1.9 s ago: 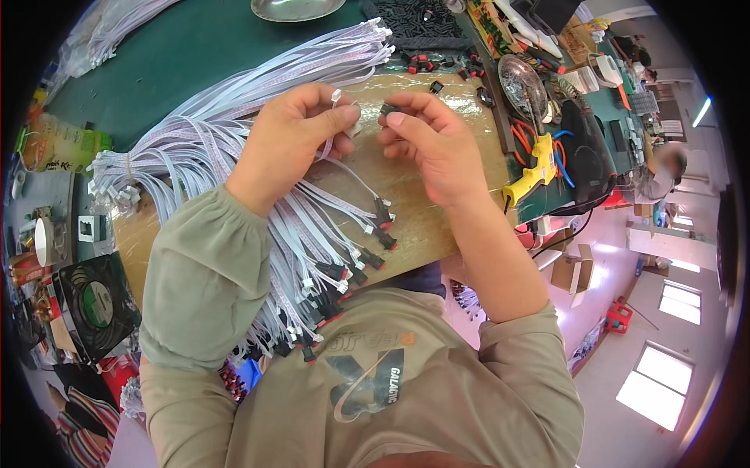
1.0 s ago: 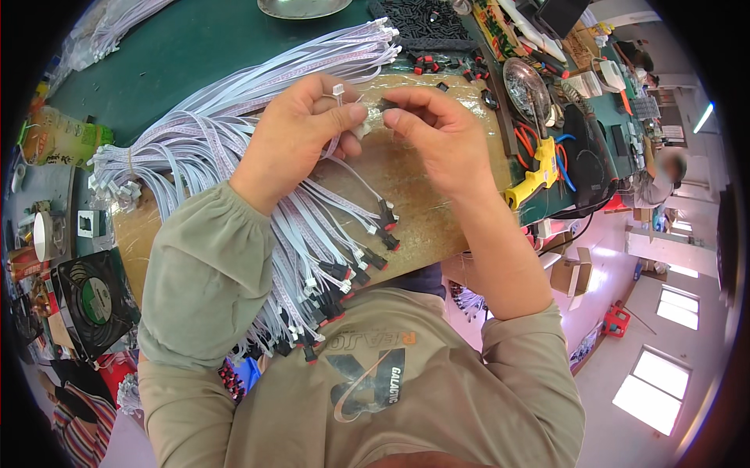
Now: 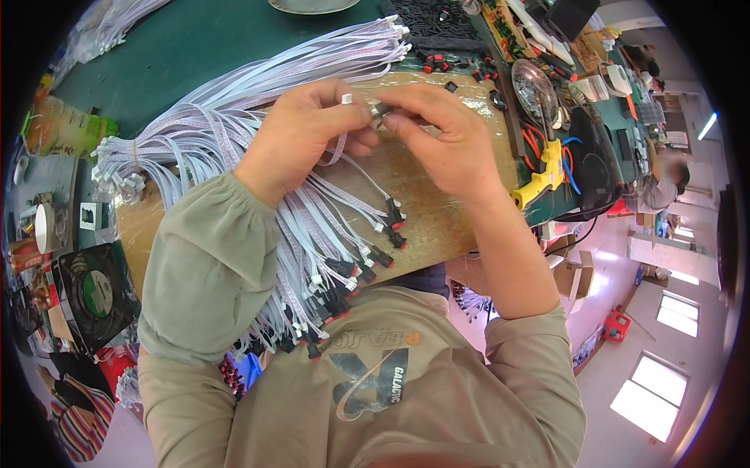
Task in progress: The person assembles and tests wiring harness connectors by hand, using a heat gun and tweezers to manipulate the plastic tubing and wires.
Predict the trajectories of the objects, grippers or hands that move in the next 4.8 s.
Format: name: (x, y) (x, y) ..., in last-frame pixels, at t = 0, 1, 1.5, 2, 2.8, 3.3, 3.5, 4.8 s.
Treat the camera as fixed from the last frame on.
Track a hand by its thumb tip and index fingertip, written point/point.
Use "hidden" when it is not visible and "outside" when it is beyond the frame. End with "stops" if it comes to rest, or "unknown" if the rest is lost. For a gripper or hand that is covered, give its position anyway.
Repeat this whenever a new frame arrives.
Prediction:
yellow soldering gun: (552, 164) (579, 164) (523, 181) (490, 183) (492, 191) (483, 193) (481, 190) (559, 158)
white ribbon cable with connector: (342, 139) (334, 131) (328, 129) (324, 128) (322, 129) (320, 130) (320, 129) (335, 132)
black and red push switch: (384, 109) (369, 91) (366, 85) stops
left hand: (368, 106)/(366, 112) (347, 94)/(350, 103) (345, 92)/(346, 98) (346, 90)/(347, 95) (346, 88)/(346, 93) (347, 86)/(349, 91) (347, 86)/(349, 91) (340, 91)/(345, 95)
right hand: (396, 121)/(383, 99) (566, 184)/(557, 184) (486, 233)/(491, 167) (461, 230)/(462, 187) (463, 239)/(463, 188) (454, 228)/(460, 219) (450, 226)/(458, 220) (560, 166)/(539, 175)

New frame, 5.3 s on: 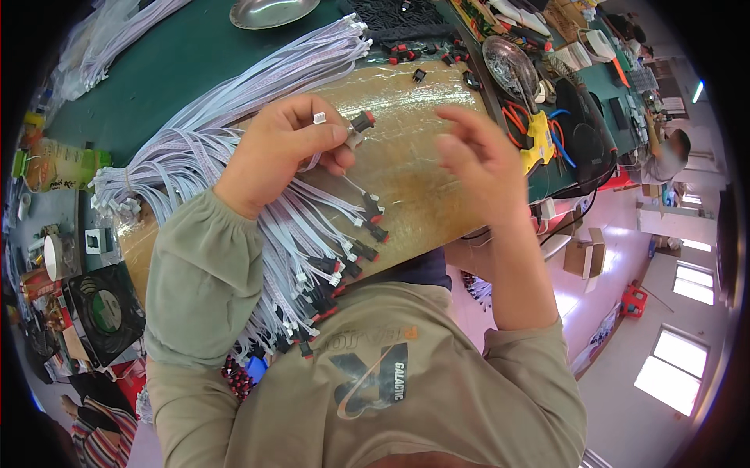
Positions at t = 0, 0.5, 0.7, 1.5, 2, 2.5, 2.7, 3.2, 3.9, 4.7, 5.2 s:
white ribbon cable with connector: (315, 156) (340, 140) (339, 142) (340, 142) (346, 163) (332, 179) stops
black and red push switch: (362, 121) (382, 113) (379, 115) (379, 123) (379, 145) (377, 211) stops
white ribbon cable with connector: hidden hidden hidden hidden hidden hidden (327, 64) (325, 65) (364, 111) (315, 119) (302, 116)
left hand: (340, 127)/(340, 132) (353, 134)/(351, 129) (353, 132)/(350, 130) (358, 136)/(355, 131) (361, 159)/(360, 137) (317, 66)/(312, 53) (316, 63)/(310, 60) (321, 70)/(321, 56) (358, 124)/(356, 112) (329, 117)/(331, 108) (321, 111)/(321, 104)
right hand: (440, 143)/(440, 120) (387, 119)/(379, 105) (386, 121)/(375, 106) (385, 133)/(380, 114) (386, 154)/(381, 136) (393, 211)/(390, 197) (390, 194)/(390, 182) (403, 148)/(399, 130) (397, 104)/(391, 96) (410, 37)/(411, 25) (383, 25)/(383, 22)

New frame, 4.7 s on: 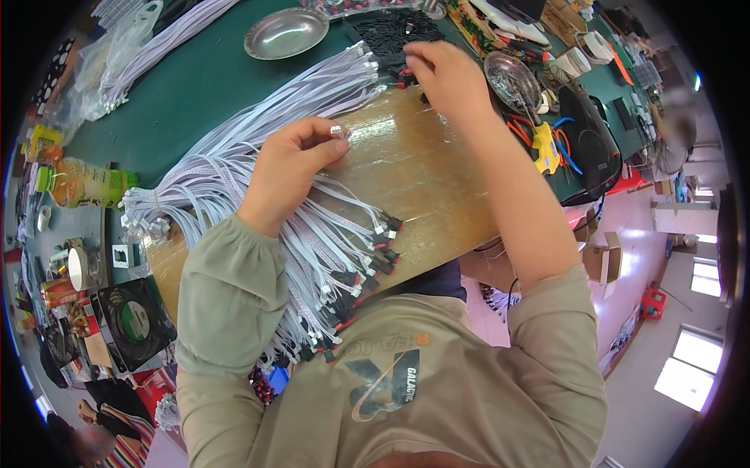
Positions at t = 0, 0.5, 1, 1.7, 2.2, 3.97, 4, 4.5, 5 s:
white ribbon cable with connector: (328, 146) (317, 144) (316, 139) (323, 139) (318, 141) (311, 137) (310, 137) (313, 147) (313, 150)
small black heat-shrink sleeve: hidden hidden (390, 39) (330, 105) (344, 82) hidden hidden hidden hidden
left hand: (341, 144)/(342, 135) (334, 139)/(333, 132) (332, 132)/(329, 127) (334, 134)/(330, 130) (331, 133)/(329, 130) (323, 126)/(326, 110) (323, 127)/(325, 111) (323, 125)/(324, 116) (322, 123)/(322, 116)
right hand: (411, 61)/(411, 48) (386, 49)/(385, 45) (393, 38)/(396, 30) (339, 106)/(334, 93) (360, 79)/(348, 79) (388, 50)/(391, 42) (389, 52)/(392, 44) (393, 22)/(394, 12) (347, 69)/(331, 45)

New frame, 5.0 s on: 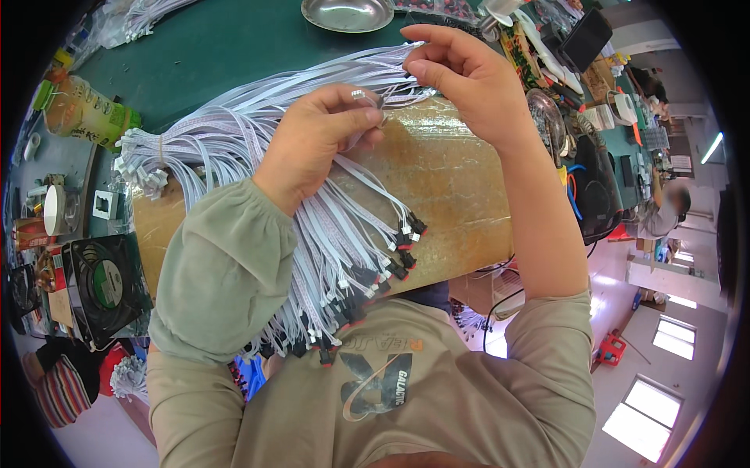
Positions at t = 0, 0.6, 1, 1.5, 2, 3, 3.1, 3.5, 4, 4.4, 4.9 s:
white ribbon cable with connector: (354, 136) (354, 136) (364, 128) (373, 137) (371, 128) (371, 142) (371, 142) (372, 143) (371, 141) (371, 140) (366, 157)
black and red push switch: (468, 115) (468, 115) (468, 115) (468, 115) (467, 120) (419, 128) (419, 128) (420, 131) (419, 131) (424, 129) (410, 128)
small black heat-shrink sleeve: (405, 69) (394, 90) (391, 108) hidden hidden hidden hidden hidden hidden hidden hidden
left hand: (373, 111)/(372, 104) (376, 113)/(374, 106) (386, 117)/(384, 111) (395, 133)/(393, 130) (392, 122)/(396, 117) (394, 134)/(392, 128) stops
right hand: (418, 66)/(407, 36) (408, 82)/(397, 53) (404, 105)/(395, 92) (481, 95)/(477, 83) (467, 119)/(467, 112) (430, 126)/(420, 118) (431, 126)/(420, 118) (430, 129)/(419, 121) (428, 129)/(420, 125) (429, 130)/(418, 114) (410, 133)/(406, 115)

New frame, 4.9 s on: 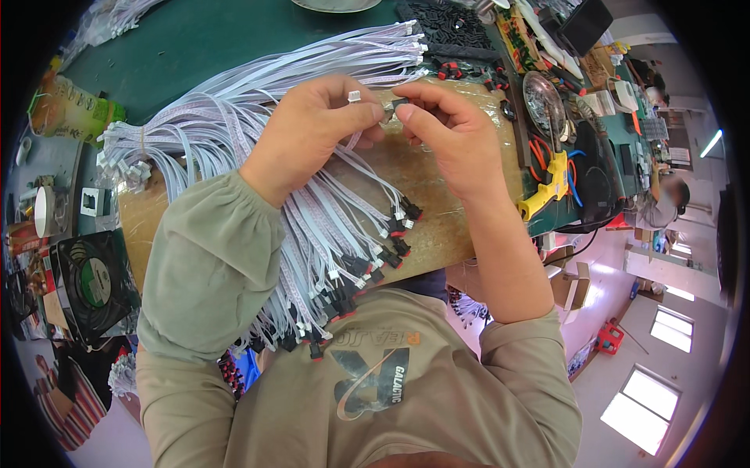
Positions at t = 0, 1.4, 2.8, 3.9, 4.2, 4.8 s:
yellow soldering gun: (559, 173) (558, 173) (500, 179) (500, 190) stops
white ribbon cable with connector: (354, 138) (335, 123) (341, 121) stops
black and red push switch: (400, 105) (368, 78) stops
left hand: (378, 108)/(378, 111) (350, 85)/(351, 93) (354, 90)/(356, 95) (353, 84)/(359, 89) stops
right hand: (402, 112)/(398, 94) (542, 184)/(542, 207) (464, 227)/(468, 183) stops

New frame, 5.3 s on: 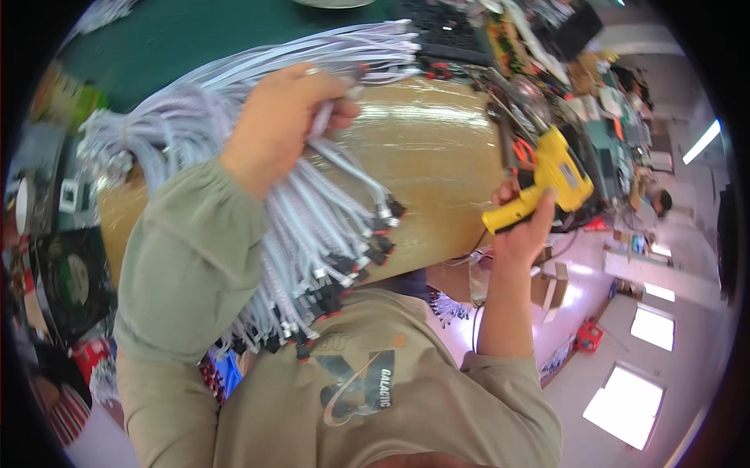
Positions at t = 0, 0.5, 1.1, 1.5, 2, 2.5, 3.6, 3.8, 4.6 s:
white ribbon cable with connector: (322, 118) (344, 121) (350, 130) (367, 115) (361, 112) (360, 112) (358, 118) (358, 120) (362, 128)
black and red push switch: (357, 73) (387, 82) (400, 113) (413, 112) (408, 111) (407, 111) (407, 114) (406, 115) (404, 120)
left hand: (339, 83)/(343, 89) (362, 93)/(364, 98) (374, 119)/(371, 122) (375, 124)/(370, 117) (378, 123)/(372, 124) (375, 126)/(374, 118) (382, 130)/(377, 116) (378, 130)/(374, 118) (377, 136)/(381, 121)
right hand: (553, 191)/(525, 166) (552, 181)/(533, 187) (451, 154)/(454, 133) (422, 111)/(412, 103) (418, 111)/(408, 100) (416, 109)/(408, 101) (417, 117)/(411, 100) (416, 120)/(410, 103) (413, 128)/(406, 111)

